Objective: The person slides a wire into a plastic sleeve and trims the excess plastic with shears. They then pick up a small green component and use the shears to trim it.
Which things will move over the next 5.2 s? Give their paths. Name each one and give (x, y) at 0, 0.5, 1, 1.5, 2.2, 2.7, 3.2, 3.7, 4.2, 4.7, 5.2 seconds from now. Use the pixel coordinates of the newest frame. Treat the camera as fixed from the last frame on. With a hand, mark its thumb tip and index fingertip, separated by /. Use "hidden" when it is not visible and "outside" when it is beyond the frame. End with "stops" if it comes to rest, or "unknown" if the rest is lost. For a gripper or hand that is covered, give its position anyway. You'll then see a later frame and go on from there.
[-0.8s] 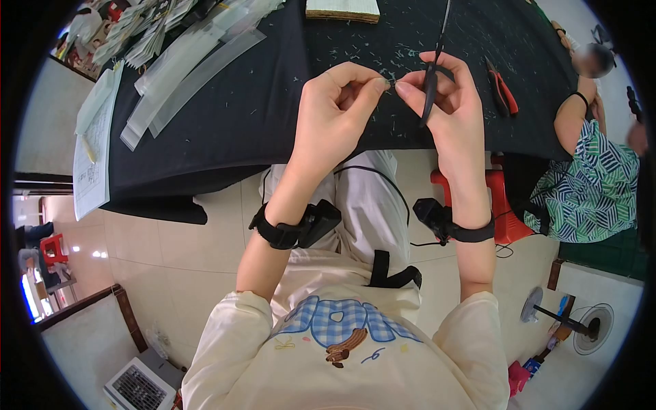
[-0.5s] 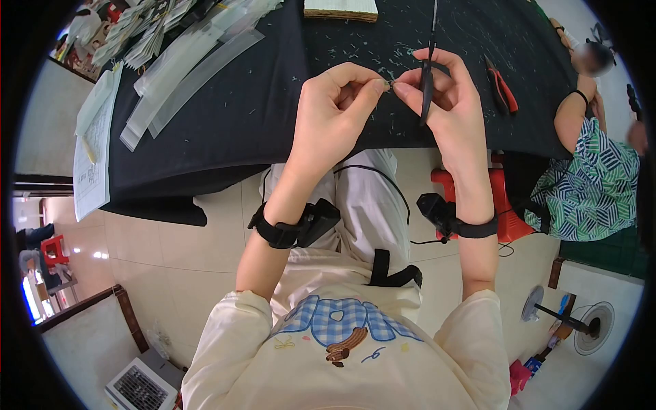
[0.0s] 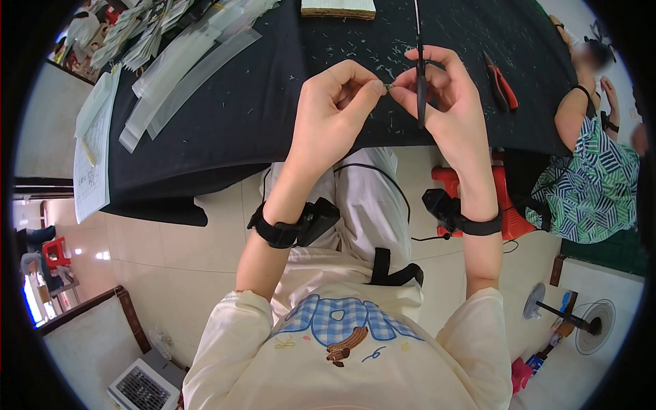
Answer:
black shears: (420, 61) (421, 64) (410, 60) (405, 60) (416, 65) (413, 65) (410, 66) (413, 65) (416, 60) (417, 61) (423, 63)
right hand: (396, 95)/(409, 55) (399, 100)/(408, 60) (392, 93)/(399, 53) (391, 97)/(395, 53) (396, 98)/(404, 59) (393, 96)/(401, 58) (396, 98)/(400, 59) (395, 98)/(403, 59) (396, 92)/(406, 55) (403, 96)/(404, 58) (403, 94)/(410, 57)

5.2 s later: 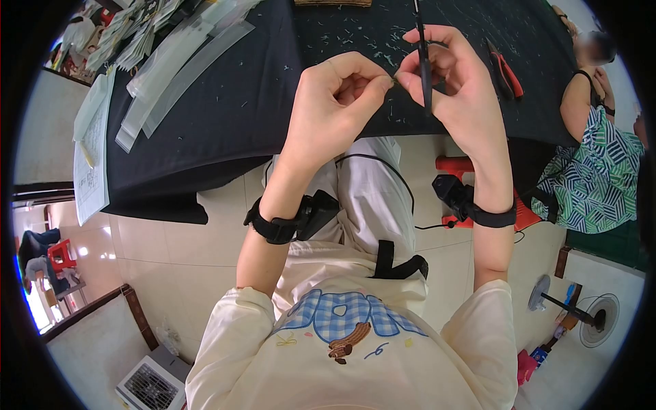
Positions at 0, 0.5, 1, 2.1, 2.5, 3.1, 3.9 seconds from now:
black shears: (422, 45) (423, 46) (424, 48) (426, 52) (431, 54) (431, 55) (473, 43)
left hand: (383, 83)/(382, 85) (385, 80)/(384, 82) (381, 76)/(383, 81) (377, 76)/(377, 82) (378, 76)/(379, 84) (380, 80)/(382, 84) (369, 66)/(371, 78)
right hand: (402, 79)/(408, 40) (398, 79)/(409, 41) (398, 83)/(408, 42) (404, 83)/(410, 45) (401, 87)/(414, 44) (401, 90)/(413, 45) (444, 43)/(451, 33)

